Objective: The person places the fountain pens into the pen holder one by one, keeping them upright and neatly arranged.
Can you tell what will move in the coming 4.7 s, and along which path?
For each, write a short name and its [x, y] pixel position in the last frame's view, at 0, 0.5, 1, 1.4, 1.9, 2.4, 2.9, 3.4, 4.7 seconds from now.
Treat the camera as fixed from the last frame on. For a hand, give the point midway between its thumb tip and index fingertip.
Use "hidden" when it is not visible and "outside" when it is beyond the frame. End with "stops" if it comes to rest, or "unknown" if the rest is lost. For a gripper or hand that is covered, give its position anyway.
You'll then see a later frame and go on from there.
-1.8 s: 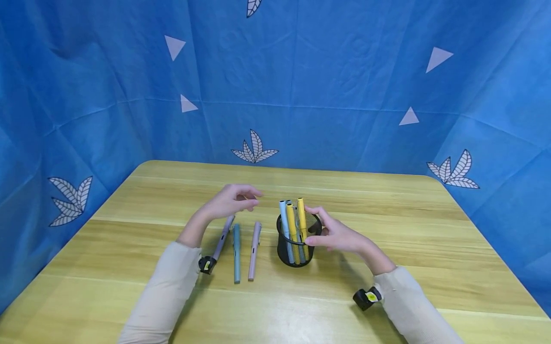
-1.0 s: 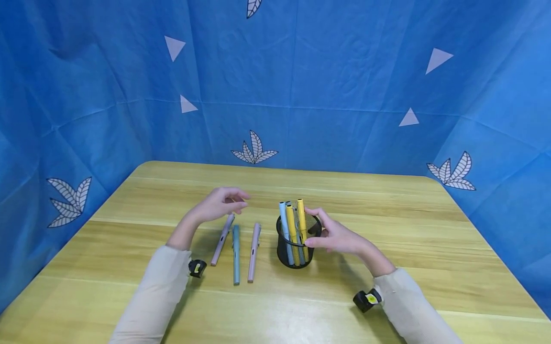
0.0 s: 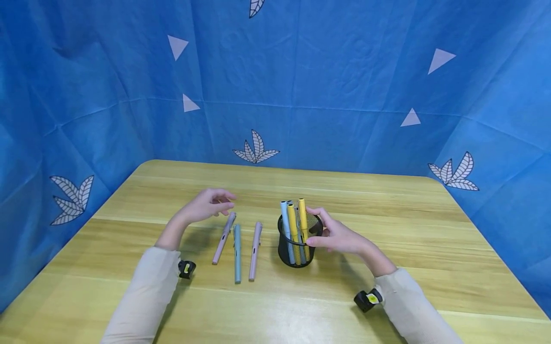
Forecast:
left hand: [238, 201] [233, 203] [232, 206] [232, 212] [231, 218] [236, 217] [238, 218] [238, 219] [232, 218]

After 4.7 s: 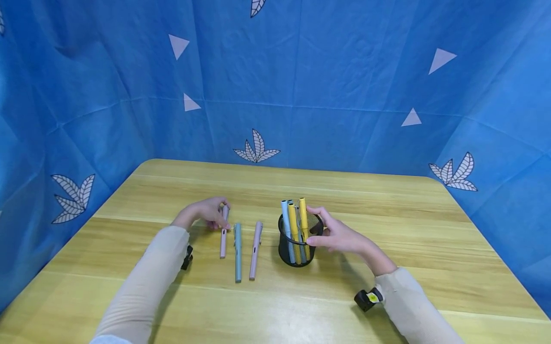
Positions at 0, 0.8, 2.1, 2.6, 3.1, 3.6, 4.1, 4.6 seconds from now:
lavender fountain pen: [225, 231] [223, 228] [227, 221] [232, 218] [238, 214] [249, 209] [259, 204] [271, 197]
left hand: [233, 218] [233, 213] [242, 203] [246, 199] [252, 195] [264, 191] [274, 188] [285, 180]

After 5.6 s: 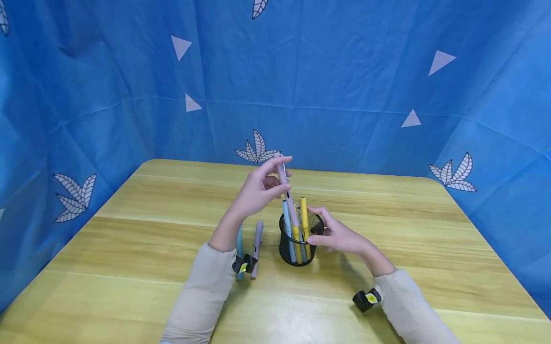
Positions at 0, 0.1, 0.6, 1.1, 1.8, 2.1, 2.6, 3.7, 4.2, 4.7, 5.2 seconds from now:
lavender fountain pen: [288, 191] [288, 191] [294, 194] [297, 201] [299, 209] [304, 230] stops
left hand: [293, 172] [293, 172] [302, 179] [307, 188] [307, 194] [305, 197] [306, 196] [288, 194] [279, 199] [272, 205] [266, 208]

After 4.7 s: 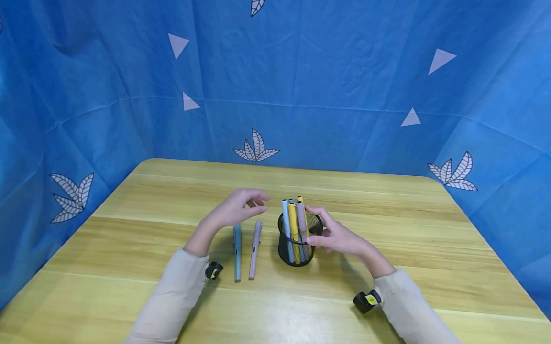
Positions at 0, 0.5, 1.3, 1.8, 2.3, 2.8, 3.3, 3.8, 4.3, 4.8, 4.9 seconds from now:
left hand: [270, 205] [264, 208] [256, 214] [255, 221] [255, 223] [249, 224] [244, 227] [238, 231] stops

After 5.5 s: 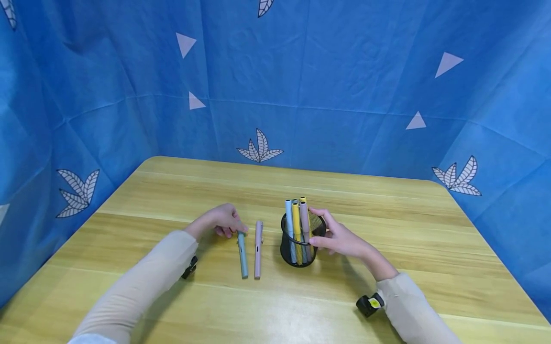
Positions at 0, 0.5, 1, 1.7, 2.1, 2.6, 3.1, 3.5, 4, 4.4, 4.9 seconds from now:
teal fountain pen: [243, 249] [233, 250] [235, 239] [244, 221] [246, 218] [255, 214] [260, 211] [266, 208] [272, 199] [276, 193] [280, 187]
left hand: [244, 229] [244, 230] [248, 219] [255, 197] [260, 195] [269, 191] [275, 189] [279, 184] [283, 177] [287, 172] [290, 169]

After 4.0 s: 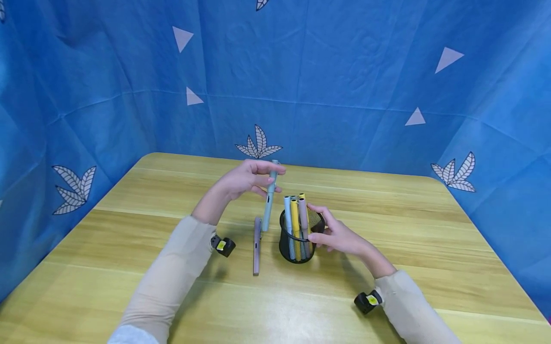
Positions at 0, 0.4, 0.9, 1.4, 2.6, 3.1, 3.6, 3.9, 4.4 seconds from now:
teal fountain pen: [270, 196] [274, 190] [278, 184] [286, 187] [292, 199] [292, 204] [291, 220] [287, 229] [287, 229]
left hand: [282, 175] [286, 169] [288, 166] [292, 170] [301, 183] [302, 188] [298, 198] [294, 194] [287, 190]

